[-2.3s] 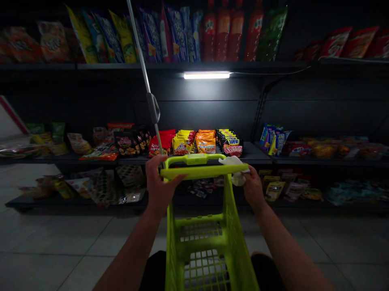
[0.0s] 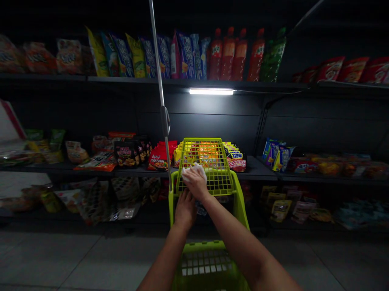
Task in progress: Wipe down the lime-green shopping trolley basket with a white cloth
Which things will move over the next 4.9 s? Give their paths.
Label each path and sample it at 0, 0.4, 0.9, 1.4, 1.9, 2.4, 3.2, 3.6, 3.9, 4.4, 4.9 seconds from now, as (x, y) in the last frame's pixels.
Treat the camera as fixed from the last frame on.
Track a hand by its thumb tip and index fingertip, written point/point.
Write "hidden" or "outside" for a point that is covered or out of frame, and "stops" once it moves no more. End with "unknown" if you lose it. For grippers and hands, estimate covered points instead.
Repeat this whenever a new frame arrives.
white cloth: (196, 171) (222, 172) (209, 185) (188, 170) (187, 153) (211, 145) (211, 167) (188, 148) (186, 179) (201, 154) (214, 146)
left hand: (193, 206)/(198, 193) (184, 197)/(189, 184) (188, 202)/(196, 188) (192, 201)/(199, 194) (191, 202)/(200, 191) (189, 202)/(198, 191) (191, 200)/(199, 190) (190, 202)/(198, 191) (190, 201)/(196, 193) (191, 201)/(198, 191) (193, 201)/(200, 192)
right hand: (186, 180)/(183, 173) (219, 182)/(214, 178) (214, 195)/(207, 190) (189, 182)/(181, 179) (188, 164)/(182, 157) (212, 153)/(209, 148) (216, 176)/(212, 176) (185, 158)/(180, 156) (190, 186)/(182, 188) (204, 163)/(198, 164) (221, 157)/(214, 152)

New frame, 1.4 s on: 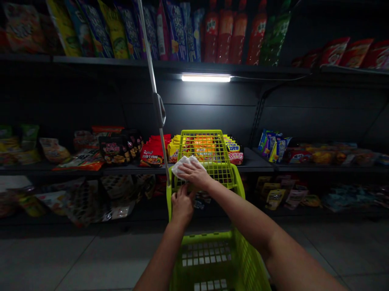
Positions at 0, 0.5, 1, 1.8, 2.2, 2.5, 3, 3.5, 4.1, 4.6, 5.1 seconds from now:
white cloth: (184, 166) (182, 148) (208, 138) (208, 162) (183, 142) (182, 176) (198, 148) (212, 140) (217, 180) (185, 160) (221, 138)
left hand: (189, 199)/(197, 190) (189, 200)/(197, 188) (187, 200)/(195, 188) (189, 198)/(196, 187) (187, 200)/(195, 187) (187, 199)/(194, 190) (188, 199)/(196, 188) (190, 199)/(198, 189) (192, 199)/(200, 190) (189, 195)/(193, 186) (195, 199)/(202, 183)
right hand: (185, 179)/(177, 176) (183, 160)/(177, 152) (210, 147)/(206, 142) (215, 171)/(210, 171) (180, 153)/(174, 152) (186, 183)/(178, 186) (201, 158)/(194, 159) (219, 151)/(211, 146) (229, 178)/(221, 179) (188, 172)/(184, 171) (226, 145)/(218, 141)

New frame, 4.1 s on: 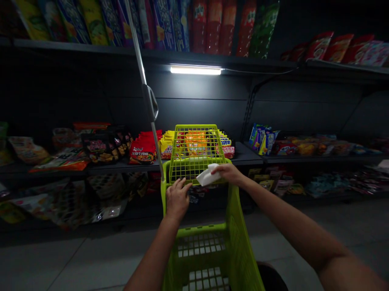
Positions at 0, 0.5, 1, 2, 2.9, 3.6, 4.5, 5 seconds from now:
white cloth: (208, 175) (175, 156) (211, 132) (195, 142) (177, 149) (197, 149) (200, 160) (194, 163)
right hand: (220, 171)/(212, 173) (179, 168)/(174, 166) (217, 140)/(208, 136) (201, 149)/(193, 146) (183, 157)/(178, 158) (206, 137)/(204, 136) (207, 158)/(206, 150) (196, 173)/(192, 172)

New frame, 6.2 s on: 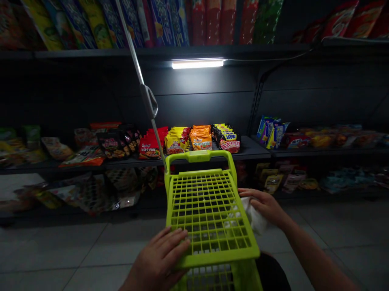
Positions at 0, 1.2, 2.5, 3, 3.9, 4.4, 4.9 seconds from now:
white cloth: (252, 215) (198, 173) (173, 194) (179, 195) (193, 184) (197, 234) (212, 231)
left hand: (181, 261)/(192, 242) (197, 254)/(216, 240) (193, 257)/(204, 250) (194, 257)/(198, 260) (199, 259)/(200, 259) (200, 260)/(200, 261) (200, 262)/(201, 258)
right hand: (253, 200)/(244, 196) (209, 179)/(203, 176) (177, 213)/(174, 211) (178, 217)/(173, 210) (206, 193)/(198, 185) (211, 238)/(205, 238) (216, 247)/(211, 247)

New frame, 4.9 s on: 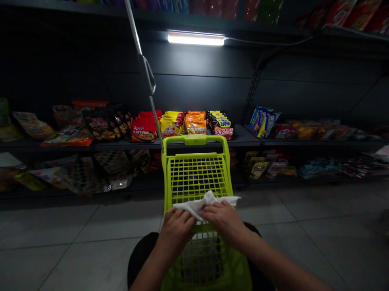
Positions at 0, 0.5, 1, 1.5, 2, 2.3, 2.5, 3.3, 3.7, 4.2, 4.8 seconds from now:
white cloth: (204, 204) (204, 169) (208, 161) (207, 207) (195, 175) (222, 186) (207, 187) (174, 200) (215, 202) (210, 208) (199, 212)
left hand: (192, 228)/(194, 224) (191, 225)/(192, 225) (190, 226)/(192, 226) (190, 226)/(192, 226) (190, 224)/(192, 224) (190, 220)/(192, 222) (189, 220)/(192, 221) (186, 223)/(191, 222) stops
right hand: (207, 216)/(203, 216) (210, 180)/(205, 174) (221, 172)/(213, 168) (227, 211)/(221, 215) (207, 168)/(201, 168) (211, 172)/(211, 175) (204, 172)/(201, 172) (179, 205)/(174, 200) (219, 209)/(212, 207) (217, 218)/(209, 217) (206, 221)/(198, 218)

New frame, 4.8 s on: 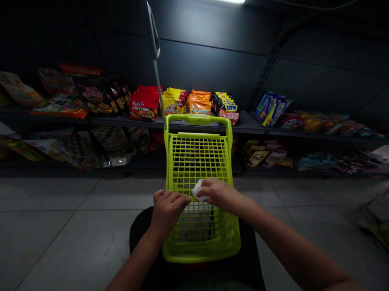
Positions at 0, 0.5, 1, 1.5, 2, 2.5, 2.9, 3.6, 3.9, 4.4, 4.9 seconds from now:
white cloth: (199, 191) (190, 191) (221, 157) (222, 195) (172, 182) (173, 152) (174, 157) (209, 142) (176, 145) (202, 145) (218, 149)
left hand: (188, 200)/(189, 201) (188, 201)/(187, 203) (188, 201)/(191, 200) (189, 200)/(192, 198) (187, 198)/(192, 197) (188, 201)/(191, 202) (187, 201)/(191, 201) (183, 206)/(190, 206) stops
right hand: (206, 199)/(198, 196) (192, 199)/(187, 194) (225, 161)/(222, 158) (222, 202)/(218, 196) (174, 185)/(169, 182) (172, 155)/(171, 151) (178, 162)/(172, 158) (212, 142)/(209, 141) (181, 147)/(178, 145) (203, 147)/(200, 146) (219, 151)/(216, 151)

